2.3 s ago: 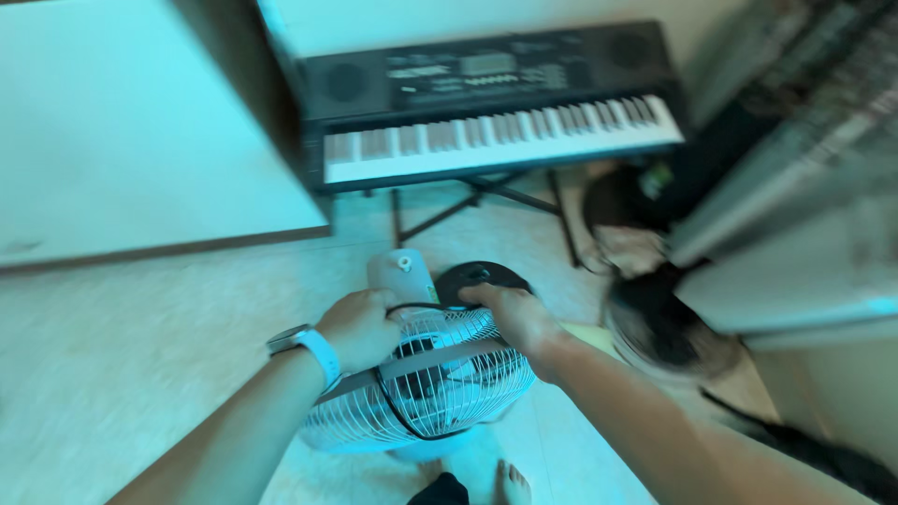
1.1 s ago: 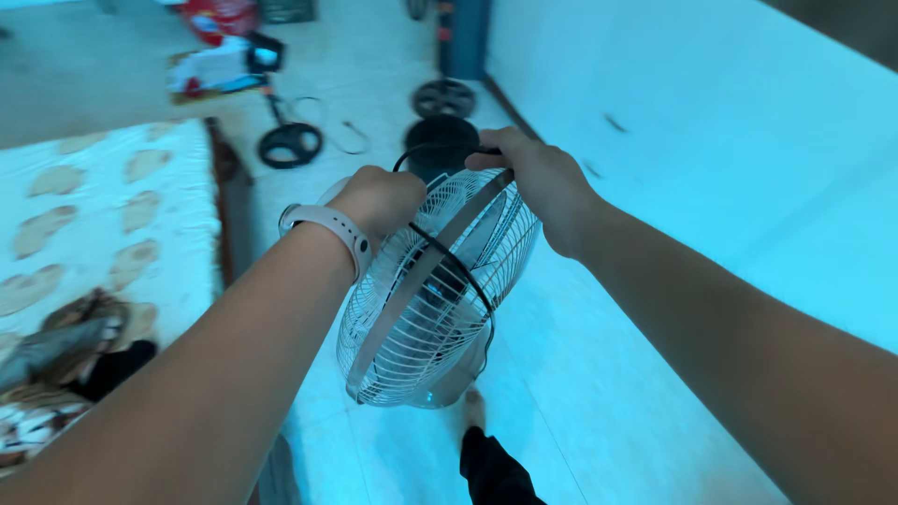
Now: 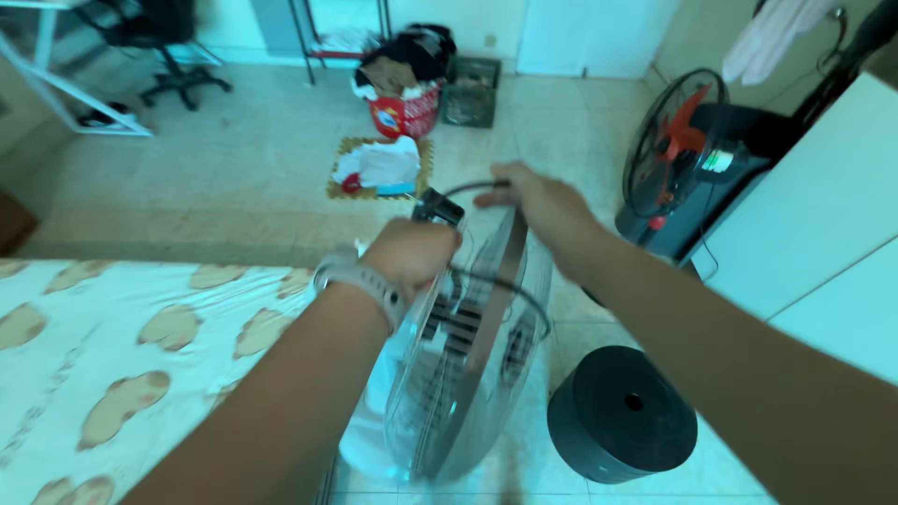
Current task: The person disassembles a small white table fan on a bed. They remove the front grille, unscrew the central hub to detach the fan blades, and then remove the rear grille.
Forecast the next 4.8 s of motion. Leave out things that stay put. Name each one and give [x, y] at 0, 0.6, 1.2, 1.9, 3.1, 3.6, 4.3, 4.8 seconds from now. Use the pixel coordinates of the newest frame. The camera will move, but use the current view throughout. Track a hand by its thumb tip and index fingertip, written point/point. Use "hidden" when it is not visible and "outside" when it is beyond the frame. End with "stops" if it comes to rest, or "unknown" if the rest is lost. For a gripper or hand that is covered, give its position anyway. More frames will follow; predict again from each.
white table fan: [442, 344] [542, 187] [560, 138] [431, 80] [237, 111] [226, 156] [230, 228] [233, 235]
white front fan grille: [508, 362] [578, 209] [590, 155] [453, 86] [254, 99] [245, 140] [253, 206] [253, 214]
left hand: [455, 239]/[442, 262] [527, 112]/[527, 125] [561, 62]/[560, 72] [402, 38]/[407, 52] [181, 62]/[185, 90] [166, 125]/[176, 155] [216, 190]/[232, 206] [346, 207]/[362, 218]
right hand: [499, 168]/[481, 195] [561, 34]/[543, 76] [600, 0]/[583, 39] outside/[407, 9] outside/[142, 38] [102, 39]/[122, 75] [135, 175]/[162, 183] [68, 203]/[87, 196]

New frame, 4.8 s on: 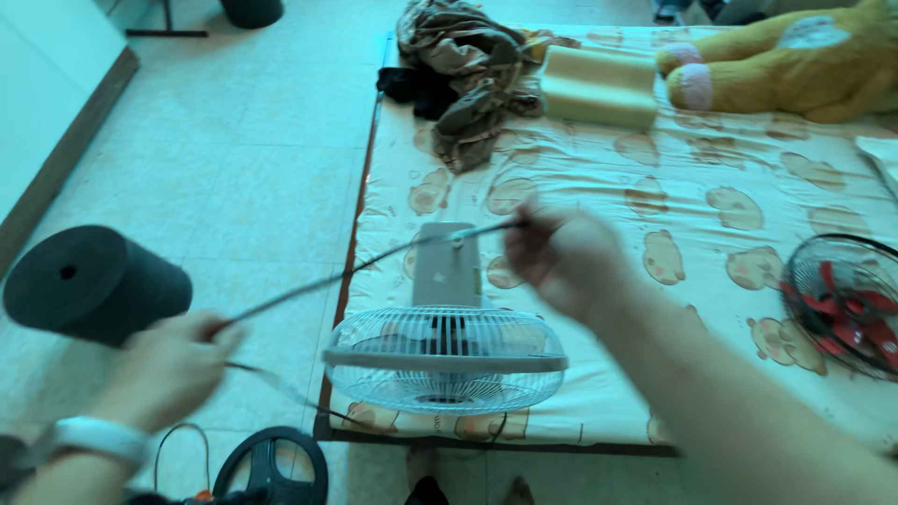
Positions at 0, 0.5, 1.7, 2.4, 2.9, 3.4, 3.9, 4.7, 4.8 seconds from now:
white table fan: [446, 334] [446, 334] [454, 340] [459, 315] [464, 275] [464, 264] [478, 278] [449, 257] [448, 260]
white front fan grille: [445, 384] [445, 384] [451, 374] [458, 340] [462, 302] [463, 286] [476, 308] [462, 292] [461, 294]
left hand: [242, 327]/[235, 339] [311, 296]/[307, 296] [418, 359]/[365, 313] [420, 311]/[367, 288] [419, 198]/[378, 227] [427, 162]/[376, 191] [411, 197]/[393, 201] [408, 177]/[380, 196] [410, 175]/[398, 182]
right hand: [532, 200]/[522, 212] [539, 260]/[529, 275] [497, 351]/[502, 302] [501, 295]/[499, 260] [497, 187]/[488, 190] [509, 156]/[507, 169] [548, 209]/[547, 193] [515, 176]/[514, 169] [511, 173]/[511, 166]

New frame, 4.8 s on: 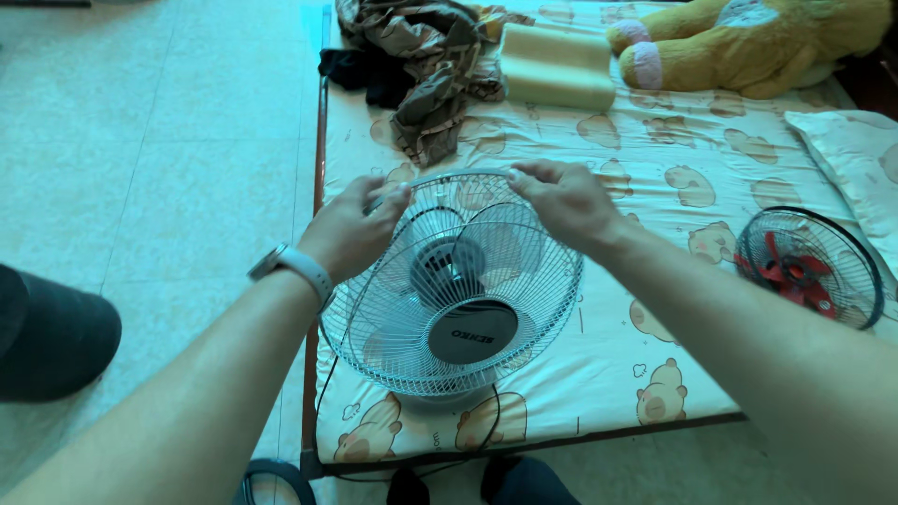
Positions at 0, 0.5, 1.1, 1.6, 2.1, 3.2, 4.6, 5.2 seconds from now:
white table fan: [449, 276] [464, 285] [464, 277] [467, 273] [468, 276] [483, 281] [478, 289] [475, 287]
white front fan grille: [464, 311] [477, 323] [478, 314] [481, 313] [480, 316] [488, 322] [475, 329] [471, 330]
left hand: [408, 188]/[388, 193] [438, 193]/[427, 200] [434, 184]/[416, 204] [473, 178]/[443, 204] [473, 175]/[451, 191] [538, 188]/[508, 197] [572, 216]/[511, 225] [570, 222]/[509, 218]
right hand: [514, 180]/[509, 171] [486, 182]/[473, 194] [478, 176]/[482, 200] [491, 179]/[484, 190] [499, 177]/[489, 191] [551, 203]/[533, 213] [564, 237]/[551, 268] [571, 243]/[546, 257]

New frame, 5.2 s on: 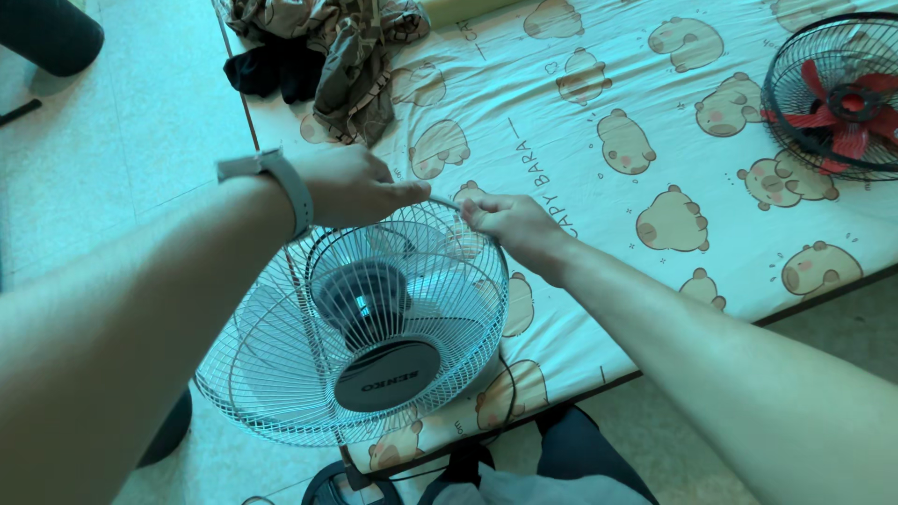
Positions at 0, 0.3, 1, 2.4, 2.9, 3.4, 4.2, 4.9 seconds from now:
white table fan: [363, 302] [367, 315] [383, 298] [415, 277] [411, 280] [412, 270] [397, 277] [370, 276]
white front fan grille: [373, 351] [384, 361] [361, 344] [372, 354] [368, 359] [378, 340] [355, 351] [352, 357]
left hand: [429, 192]/[380, 205] [438, 197]/[382, 215] [236, 249]/[249, 251] [253, 399]/[301, 366] [257, 424]/[312, 379] [287, 424]/[346, 385] [259, 439]/[315, 396] [241, 442]/[296, 395]
right hand: [462, 204]/[452, 225] [447, 198]/[456, 234] [340, 196]/[353, 179] [222, 293]/[261, 257] [216, 331]/[225, 276] [253, 281]/[276, 195] [256, 285]/[321, 174] [282, 334]/[319, 204]

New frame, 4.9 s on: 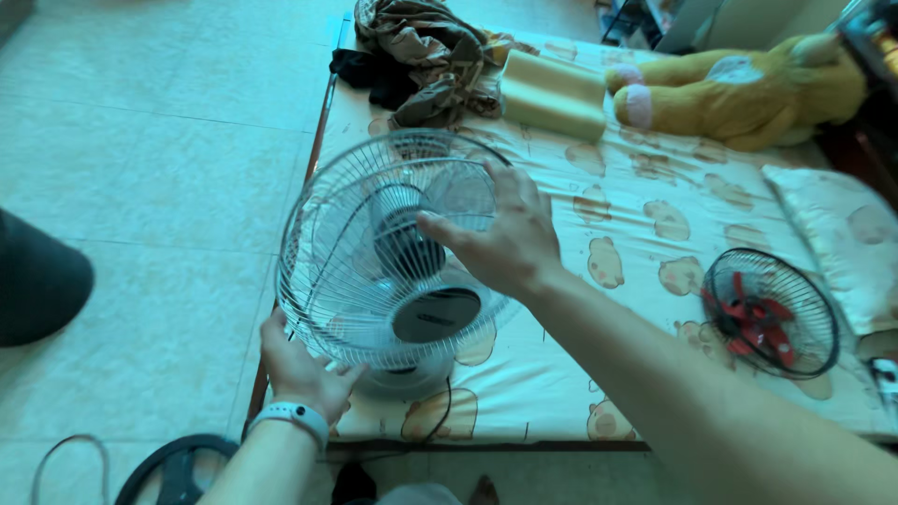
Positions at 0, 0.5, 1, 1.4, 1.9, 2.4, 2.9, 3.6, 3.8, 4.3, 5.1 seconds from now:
white table fan: [407, 252] [446, 256] stops
white front fan grille: [421, 283] [426, 327] [462, 387] [581, 446] [706, 409] [711, 331] [661, 321] [653, 284] [666, 273] [673, 279] [673, 279]
black fan cage with red blades: [769, 313] [769, 313] [769, 313] [769, 313] [769, 313] [769, 313] [817, 309] [762, 285] stops
left hand: [275, 306]/[315, 305] [254, 335]/[285, 347] [309, 414]/[341, 414] [433, 432]/[441, 444] [619, 357]/[620, 375] [680, 322]/[667, 331] [680, 332]/[664, 331] [690, 322]/[666, 309] [688, 314]/[663, 303] [703, 296]/[684, 306] [822, 290]/[810, 309]
right hand: [422, 223]/[487, 159] [479, 216]/[529, 193] [581, 263]/[587, 243] [765, 361]/[736, 350] [892, 388]/outside [883, 341]/outside [808, 358]/[776, 368] [791, 311]/[767, 324] [770, 303]/[745, 314] [787, 286]/[751, 293] outside/[862, 319]

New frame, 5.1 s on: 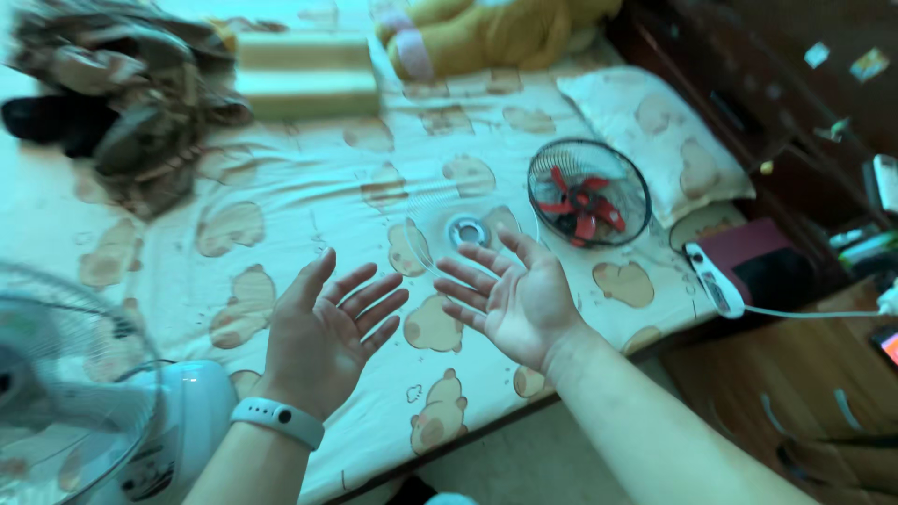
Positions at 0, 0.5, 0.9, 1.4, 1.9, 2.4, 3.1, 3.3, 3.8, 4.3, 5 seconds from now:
left hand: [324, 252]/[375, 265] outside/[60, 461] outside outside outside outside outside outside outside outside outside
right hand: [506, 231]/[463, 245] [288, 373]/[281, 419] outside outside outside outside outside outside outside outside outside

